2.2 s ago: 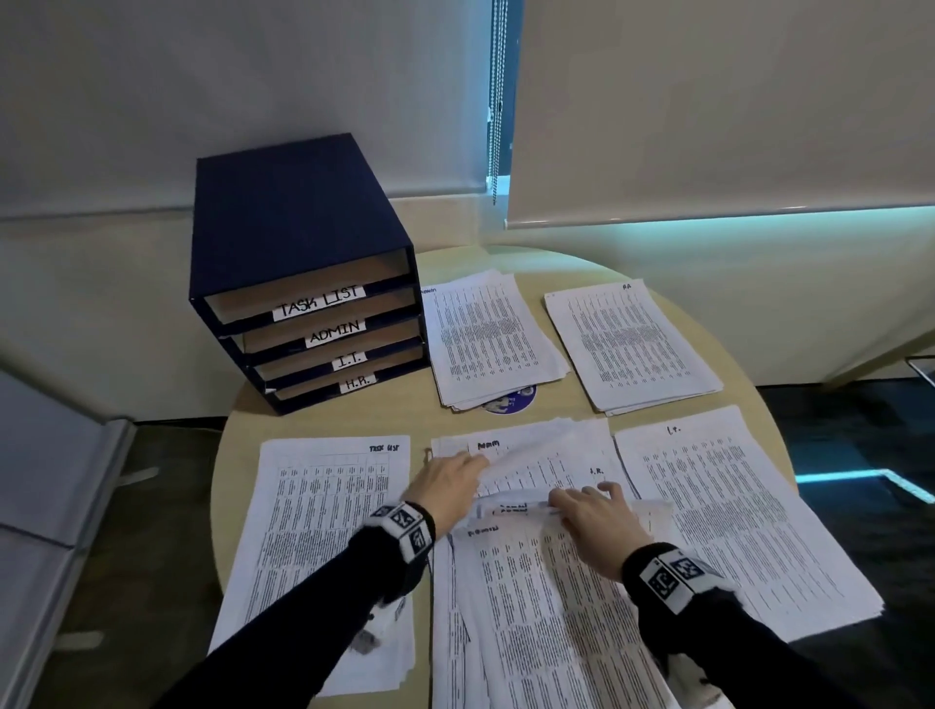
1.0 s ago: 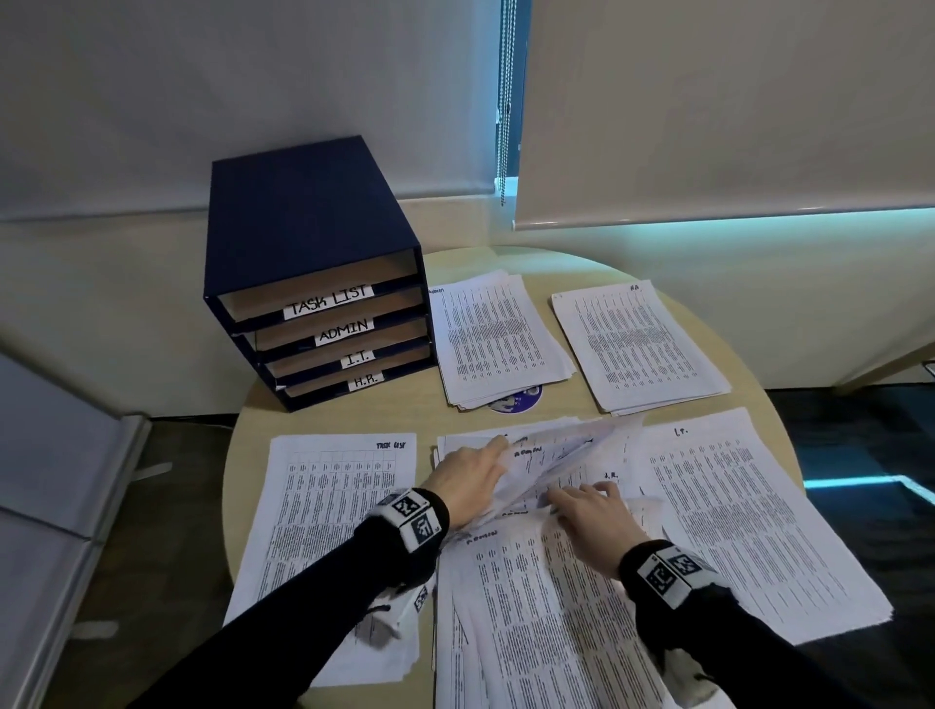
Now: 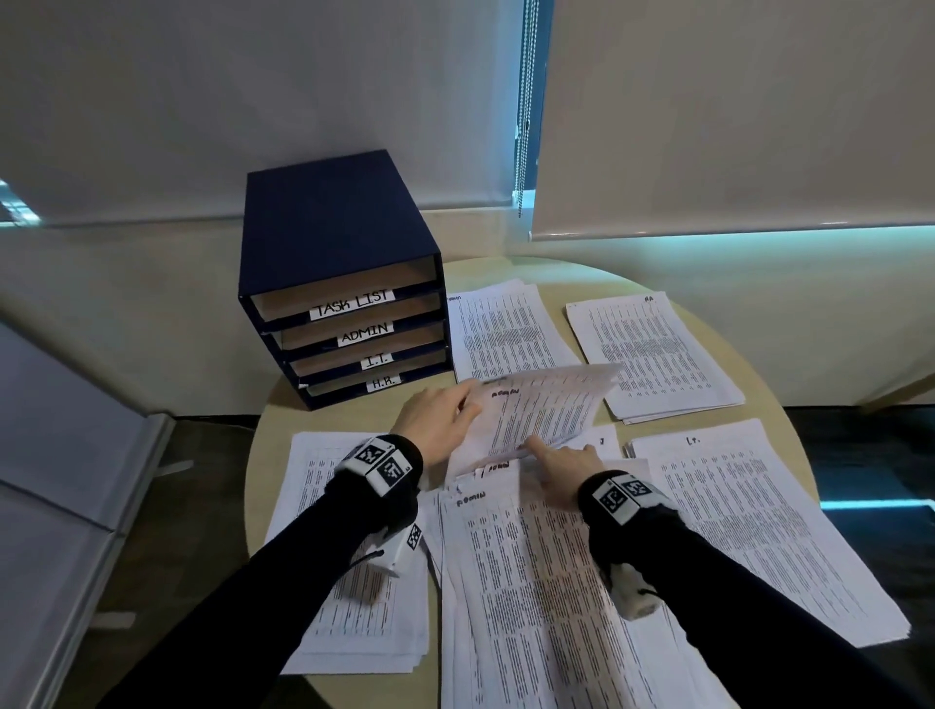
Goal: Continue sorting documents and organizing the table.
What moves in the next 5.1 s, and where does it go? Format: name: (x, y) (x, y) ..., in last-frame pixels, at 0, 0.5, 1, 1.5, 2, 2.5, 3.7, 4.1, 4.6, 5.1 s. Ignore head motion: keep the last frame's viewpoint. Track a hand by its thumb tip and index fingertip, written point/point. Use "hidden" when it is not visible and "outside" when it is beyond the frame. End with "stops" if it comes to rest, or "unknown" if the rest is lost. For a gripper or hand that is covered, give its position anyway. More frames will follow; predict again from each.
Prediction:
bundle of printed sheets marked Admin: (526, 412) (466, 282) (509, 472) (539, 587) (534, 588) (534, 591) (536, 597) (533, 600) (523, 578) (544, 575)
left hand: (478, 396)/(481, 389) (370, 262)/(370, 264) (431, 431)/(428, 438) (463, 479)/(457, 442) (484, 489)/(469, 492) (475, 462)/(469, 445) (461, 468)/(457, 464) (482, 503)/(481, 501) (485, 467)/(468, 463) (498, 506)/(470, 482)
right hand: (549, 479)/(523, 451) (578, 498)/(565, 500) (630, 499)/(626, 460) (561, 505)/(539, 498) (532, 508)/(526, 502) (527, 500)/(518, 495) (541, 504)/(540, 495) (539, 521)/(540, 512) (538, 473)/(530, 447) (596, 527)/(600, 510)

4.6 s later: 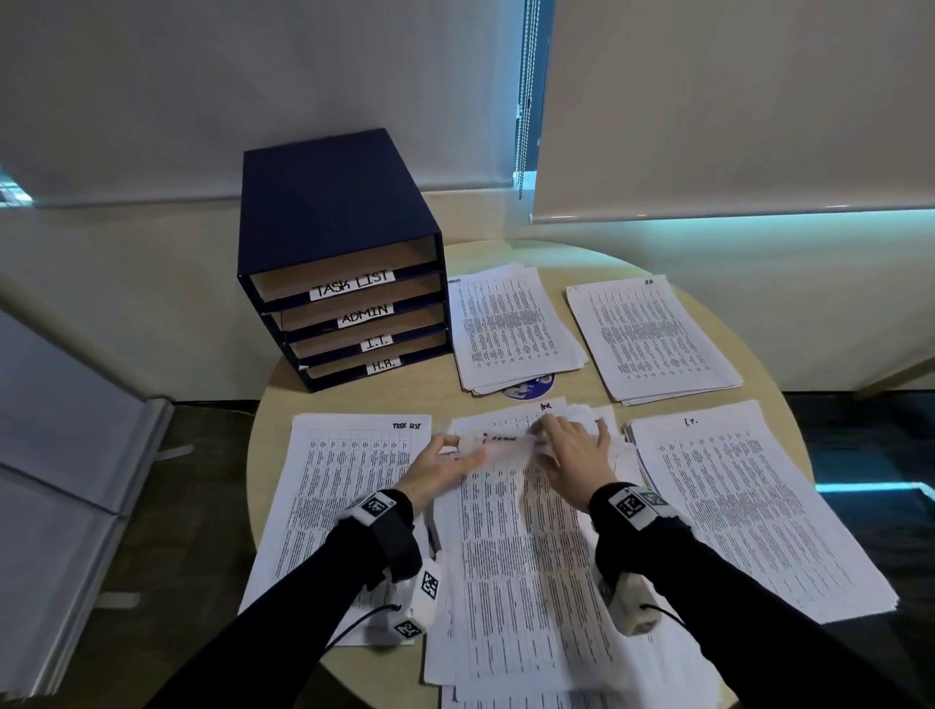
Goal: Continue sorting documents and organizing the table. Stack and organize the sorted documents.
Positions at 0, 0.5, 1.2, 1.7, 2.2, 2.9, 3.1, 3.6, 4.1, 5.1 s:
bundle of printed sheets marked Admin: (523, 553) (544, 551) (544, 397) (544, 401) (548, 397) (550, 397) (550, 397) (550, 380) (539, 387) (556, 384)
left hand: (486, 445)/(469, 442) (498, 484)/(471, 462) (500, 389)/(461, 347) (498, 347)/(475, 335) (494, 294)/(449, 297) (489, 286)/(486, 307) (495, 291)/(478, 296) (504, 403)/(460, 387) (487, 380)/(458, 371) (465, 438)/(462, 452)
right hand: (539, 452)/(531, 427) (594, 505)/(599, 489) (587, 407)/(584, 381) (641, 379)/(633, 319) (638, 379)/(623, 324) (633, 381)/(613, 331) (642, 381)/(623, 338) (629, 360)/(656, 313) (606, 428)/(605, 416) (627, 456)/(620, 439)

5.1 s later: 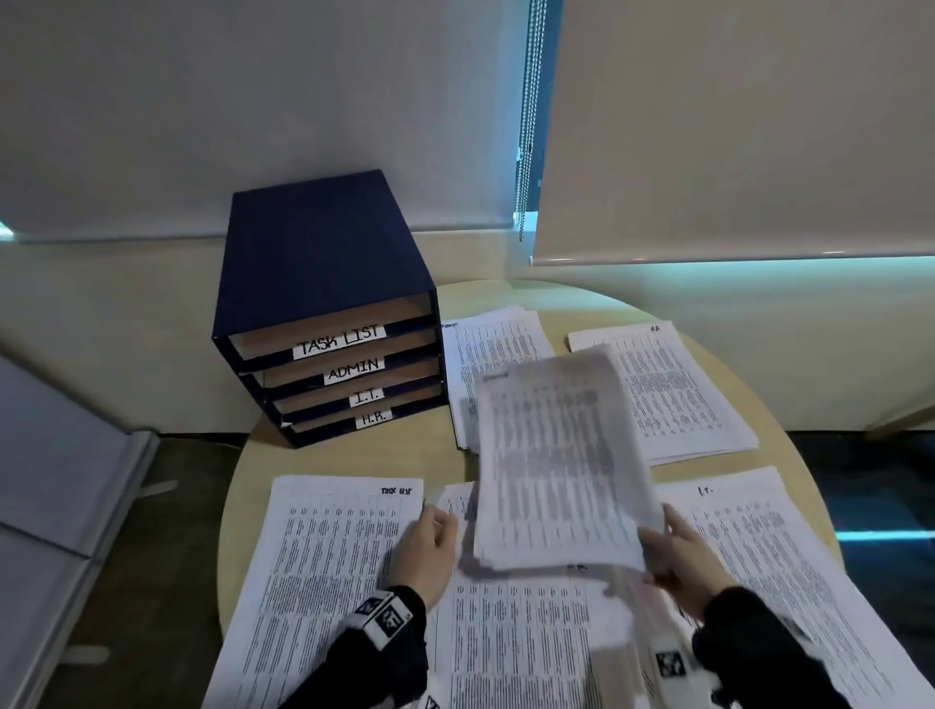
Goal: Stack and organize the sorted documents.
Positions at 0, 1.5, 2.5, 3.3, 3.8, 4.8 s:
bundle of printed sheets marked Admin: (560, 460) (516, 387) stops
bundle of printed sheets marked H.R.: (519, 643) (527, 679) (519, 686) (518, 683) (522, 687) (517, 693)
left hand: (458, 513)/(455, 527) (487, 574)/(488, 578) (513, 550)/(497, 553) (528, 574)/(508, 580) (522, 560)/(513, 564) (489, 592)/(505, 594)
right hand: (638, 538)/(629, 517) (608, 590)/(623, 551) (609, 590)/(609, 601) (606, 582)/(604, 592) (609, 598)/(625, 580) (607, 536)/(595, 540)

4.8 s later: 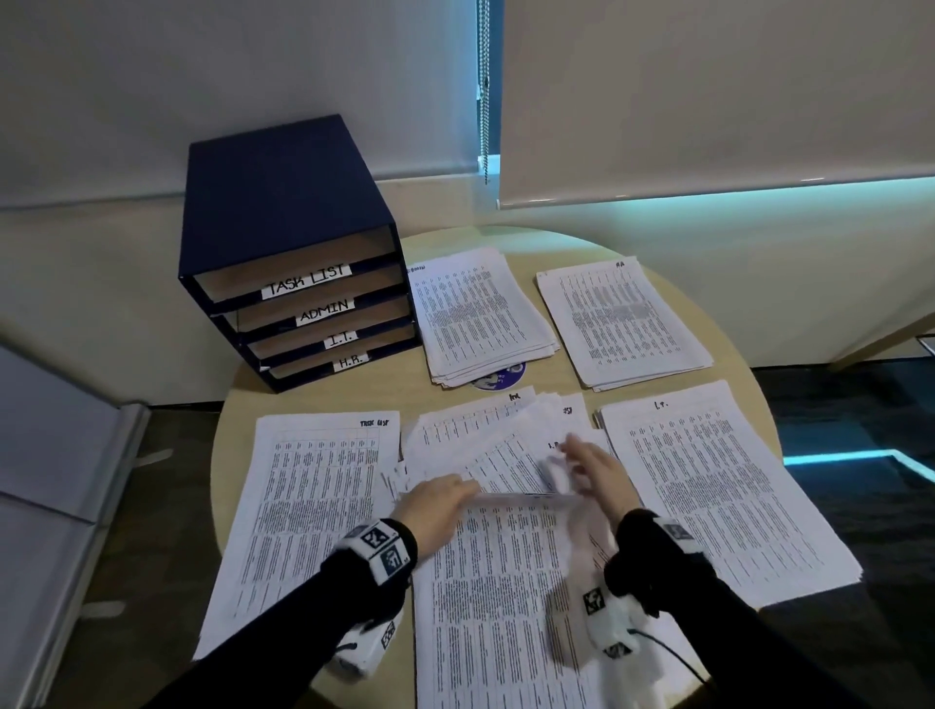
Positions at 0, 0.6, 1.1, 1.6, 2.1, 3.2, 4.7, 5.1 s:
bundle of printed sheets marked H.R.: (497, 596) (496, 594) (509, 556) (599, 393) (501, 558) (500, 563) (546, 393) (515, 356)
left hand: (460, 499)/(475, 501) (448, 501)/(471, 501) (451, 486)/(463, 472) (427, 476)/(443, 488) (474, 461)/(451, 480) (465, 484)/(479, 453) (478, 391)/(454, 372) (455, 366)/(450, 357)
right hand: (566, 444)/(557, 451) (556, 473)/(565, 473) (621, 413)/(608, 401) (737, 347)/(749, 347) (538, 450)/(535, 439) (535, 473)/(551, 462) (544, 410)/(561, 396) (570, 413)/(573, 397)

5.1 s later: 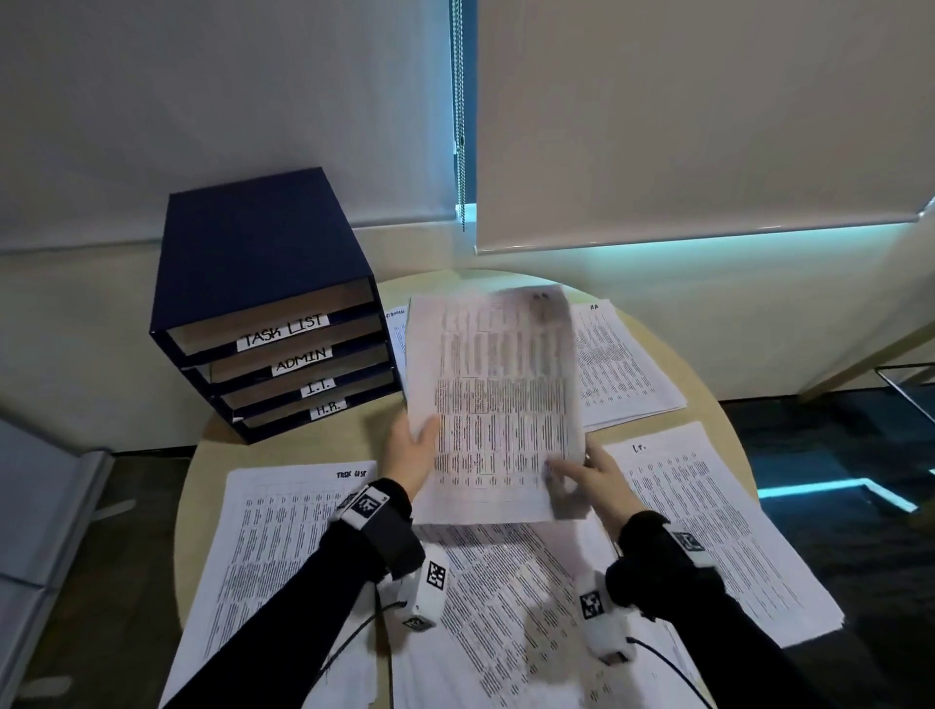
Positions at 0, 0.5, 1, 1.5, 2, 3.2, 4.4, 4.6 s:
bundle of printed sheets marked H.R.: (494, 405) (612, 352) (582, 352) (586, 362) stops
single printed sheet marked Admin: (500, 607) (500, 607) (506, 591) (511, 610) (544, 631) (538, 676) (518, 672) (518, 672)
left hand: (435, 416)/(430, 405) (464, 515)/(437, 474) (450, 496)/(460, 478) (429, 483)/(435, 504) (391, 565)/(400, 545) (429, 547)/(430, 540) (409, 533)/(416, 532) (428, 548)/(416, 542)
right hand: (550, 462)/(552, 445) (675, 409)/(674, 406) (620, 388)/(626, 374) (535, 504)/(547, 512) (565, 521)/(560, 492) (576, 533)/(579, 502) (513, 565)/(503, 554) (515, 561)/(503, 549)

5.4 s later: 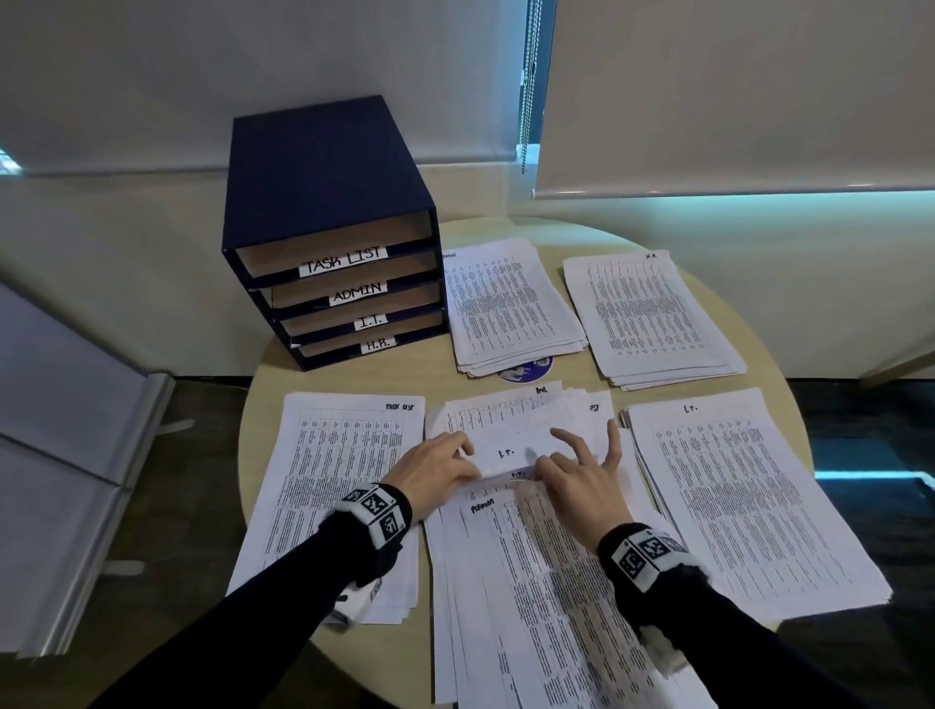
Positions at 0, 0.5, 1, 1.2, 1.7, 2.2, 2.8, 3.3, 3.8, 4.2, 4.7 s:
bundle of printed sheets marked I.T.: (504, 471) (507, 470) (506, 463) (504, 462) (500, 462) (508, 464) (492, 472) (493, 463) (479, 436) (502, 360) (514, 380)
left hand: (473, 475)/(483, 471) (476, 464)/(471, 452) (479, 442)/(470, 446) (471, 452)/(468, 452) (464, 438)/(464, 443) (477, 464)/(473, 470) (433, 432)/(444, 446) (468, 463)/(474, 468) (439, 366)/(451, 358) (446, 271)/(448, 249) (453, 369)/(398, 355)
right hand: (553, 495)/(543, 480) (553, 499)/(539, 484) (553, 488)/(536, 461) (550, 489)/(542, 473) (547, 486)/(542, 480) (548, 491)/(545, 485) (548, 486)/(539, 481) (552, 479)/(530, 443) (524, 499)/(518, 472) (569, 354)/(565, 340) (563, 387)/(573, 371)

